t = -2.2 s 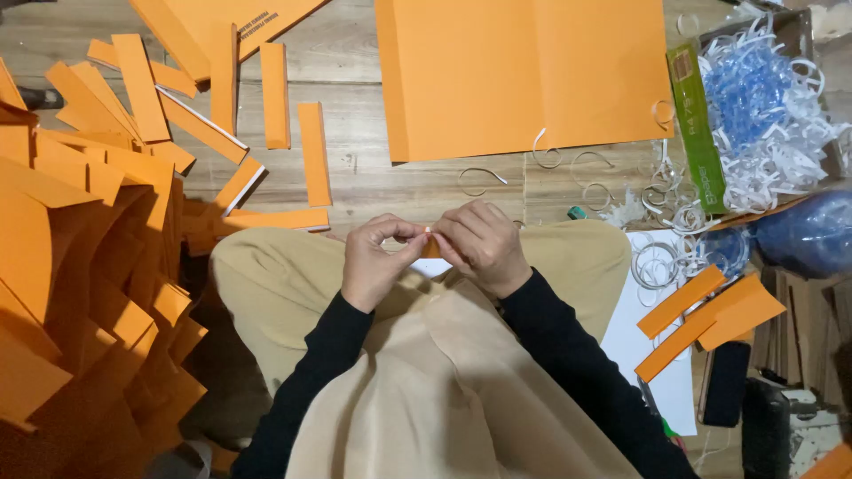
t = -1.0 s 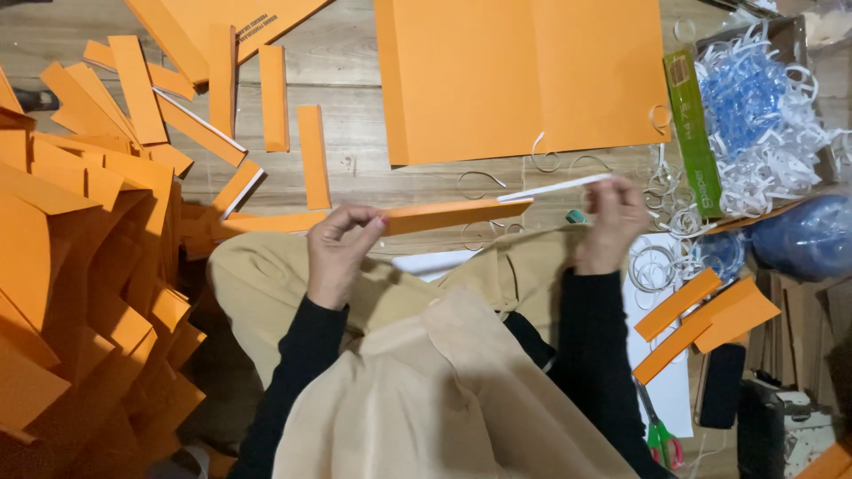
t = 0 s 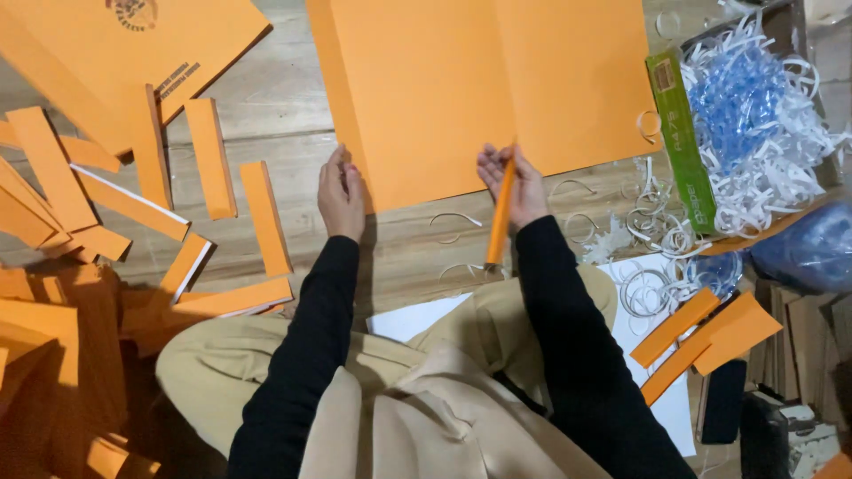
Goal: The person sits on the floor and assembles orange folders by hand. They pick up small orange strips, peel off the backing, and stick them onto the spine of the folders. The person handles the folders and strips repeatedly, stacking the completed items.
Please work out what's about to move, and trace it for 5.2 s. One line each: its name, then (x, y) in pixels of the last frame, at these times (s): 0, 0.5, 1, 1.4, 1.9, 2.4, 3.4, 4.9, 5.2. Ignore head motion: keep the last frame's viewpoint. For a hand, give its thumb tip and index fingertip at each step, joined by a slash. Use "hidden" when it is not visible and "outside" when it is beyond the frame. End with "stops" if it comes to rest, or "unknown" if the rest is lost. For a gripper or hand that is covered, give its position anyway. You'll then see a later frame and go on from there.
orange printed folder: (486, 82) (503, 80) (494, 66) (501, 89) (501, 89) (501, 89) (506, 104) stops
orange paper strip: (502, 210) (460, 187) (452, 192) (428, 160) (429, 204) (417, 197) (453, 189) stops
left hand: (349, 170)/(341, 147) (368, 128)/(372, 93) (365, 18)/outside (403, 240)/(383, 214) (386, 213)/(379, 209) (368, 185)/(371, 177) (384, 204)/(376, 187) (395, 207)/(380, 184) (395, 206)/(381, 183)
right hand: (515, 146)/(505, 157) (455, 135)/(443, 146) (456, 137)/(445, 148) (470, 141)/(469, 145) (509, 198)/(521, 211) (436, 189)/(437, 183) (426, 200)/(431, 192) stops

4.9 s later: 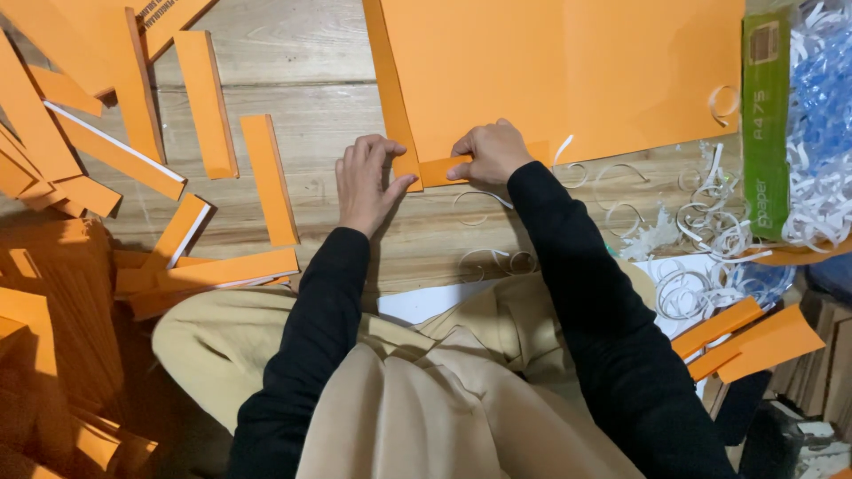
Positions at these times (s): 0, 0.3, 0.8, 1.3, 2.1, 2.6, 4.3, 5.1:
orange printed folder: (559, 69) (559, 69) (559, 73) (558, 73) (555, 75) (556, 60) outside (368, 21)
orange paper strip: (269, 180) (269, 180) (269, 180) (269, 180) (269, 180) (269, 180) (269, 180) (180, 209)
left hand: (416, 180)/(401, 153) (416, 180)/(401, 152) (418, 179)/(402, 153) (417, 178)/(408, 151) (425, 189)/(429, 177) (416, 196)/(424, 177) outside (217, 226)/(197, 225)
right hand: (448, 177)/(451, 165) (447, 176)/(452, 167) (444, 176)/(454, 170) (494, 170)/(506, 149) (501, 170)/(522, 140) (472, 208)/(522, 163) outside (562, 87)/(563, 87)

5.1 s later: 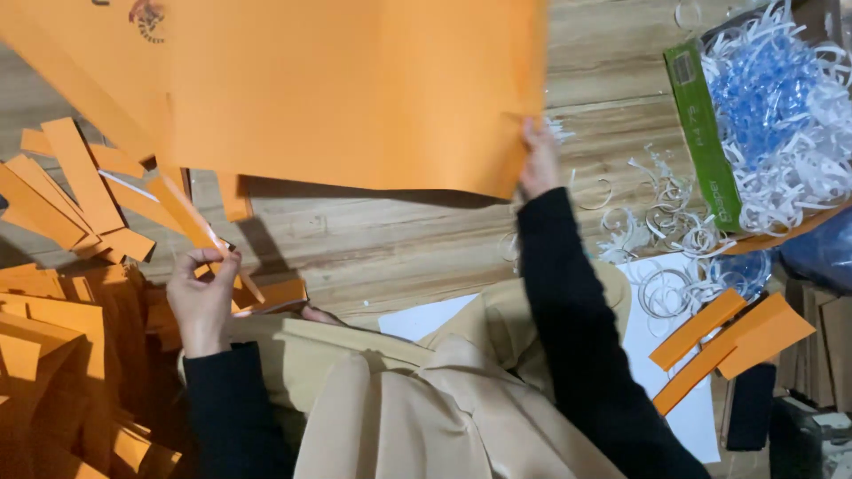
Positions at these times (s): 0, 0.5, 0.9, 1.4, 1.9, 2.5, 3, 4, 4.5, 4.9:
orange printed folder: (357, 82) (412, 93) (411, 86) (418, 81) (415, 87) (416, 88) (422, 87) (411, 92) stops
orange paper strip: (206, 239) (264, 208) (468, 167) (493, 176) (485, 181) (483, 180) (491, 177) (478, 184) stops
left hand: (236, 255)/(220, 255) (266, 229)/(273, 214) (441, 188)/(474, 173) (506, 188)/(500, 179) (499, 195)/(493, 186) (500, 195)/(495, 185) (512, 194)/(509, 180) (507, 193)/(504, 180) stops
right hand: (524, 117)/(525, 118) (551, 134)/(555, 131) (556, 127)/(568, 108) (569, 165)/(571, 151) (545, 187)/(555, 161) (541, 188)/(554, 161) (549, 172)/(565, 149) (538, 192)/(558, 150) stops

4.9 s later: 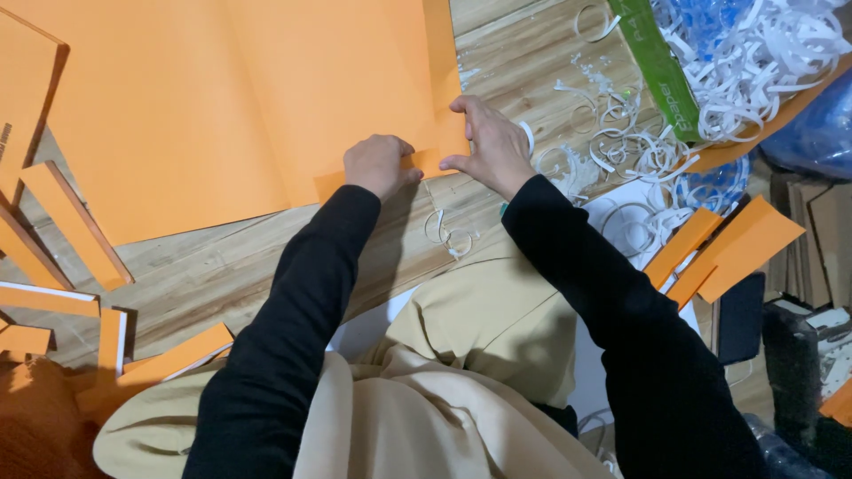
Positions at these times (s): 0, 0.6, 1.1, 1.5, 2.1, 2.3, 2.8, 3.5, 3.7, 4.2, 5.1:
orange printed folder: (256, 90) (253, 94) (253, 99) (254, 105) (254, 105) (250, 102) (249, 96) (243, 57) (253, 56) (345, 12) (350, 38)
left hand: (417, 174)/(411, 153) (401, 173)/(395, 157) (335, 188)/(323, 179) (342, 190)/(325, 168) (331, 189)/(318, 175) (302, 149)/(306, 139) (356, 218)/(353, 193) (191, 183)/(159, 192) (261, 180)/(235, 173) (403, 42)/outside (302, 169)/(290, 159)
right hand: (443, 170)/(455, 110) (438, 178)/(452, 109) (432, 181)/(450, 112) (432, 178)/(452, 113) (431, 176)/(453, 113) (432, 176)/(452, 113) (417, 209)/(421, 179) (444, 148)/(434, 100) (440, 167)/(428, 84) (445, 96)/(427, 80) (397, 101)/(441, 44)

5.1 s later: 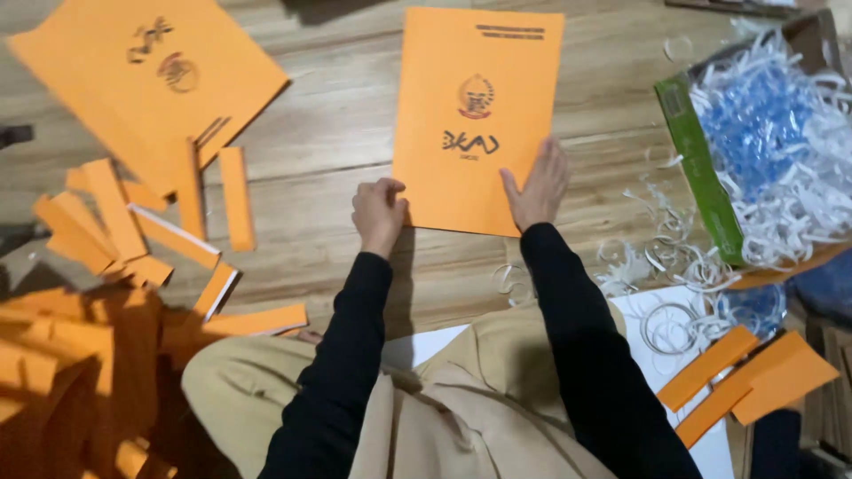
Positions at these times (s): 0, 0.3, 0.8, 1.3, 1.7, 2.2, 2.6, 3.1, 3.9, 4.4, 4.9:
orange printed folder: (157, 69) (157, 69) (157, 69) (157, 69) (168, 69) (171, 76) outside (437, 135) (439, 141) (450, 137) (440, 149)
orange paper strip: (237, 198) (237, 198) (237, 198) (237, 198) (237, 198) (237, 198) (237, 198) (254, 192) (258, 201) (252, 175) (406, 241)
orange paper strip: (189, 189) (189, 189) (189, 189) (189, 189) (189, 189) (189, 189) (196, 174) (237, 197) stops
left hand: (405, 202)/(399, 192) (413, 222)/(402, 213) (94, 379)/(119, 322) (225, 227)/(195, 213) (241, 209)/(191, 194) (248, 211)/(205, 209) (235, 212)/(182, 205) (280, 206)/(261, 204) (333, 216)/(343, 225) (279, 212)/(270, 219) (403, 277)/(411, 274)
right hand: (501, 169)/(546, 139) (498, 193)/(543, 174) unknown

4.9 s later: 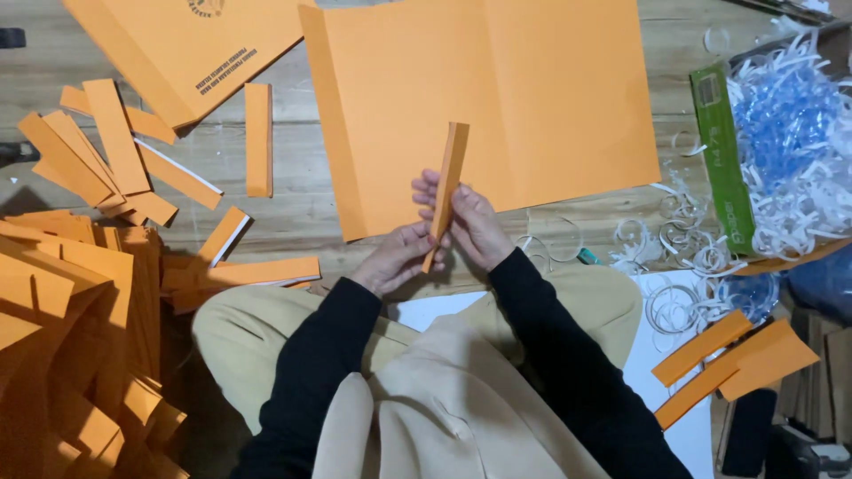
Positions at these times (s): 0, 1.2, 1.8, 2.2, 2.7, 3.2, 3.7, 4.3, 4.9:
orange printed folder: (490, 104) (505, 99) (473, 106) (509, 114) (505, 124) (506, 127) (506, 127) (512, 131) (515, 135)
orange paper strip: (446, 196) (444, 136) (426, 150) (445, 197) (443, 194) (430, 210) (433, 219) (453, 201) (448, 204)
left hand: (436, 233)/(442, 233) (390, 54)/(356, 7) (399, 233)/(378, 200) (389, 198)/(372, 154) (383, 202)/(366, 160) (411, 203)/(402, 204) (397, 212)/(406, 226) (380, 209)/(378, 198) (388, 214)/(383, 194)
right hand: (453, 188)/(436, 176) (441, 137)/(438, 148) (424, 142)/(423, 135) (438, 201)/(440, 197) (440, 205)/(443, 199) (434, 223)/(431, 211) (427, 228)/(428, 198) (429, 213)/(435, 209) (426, 214)/(432, 212)

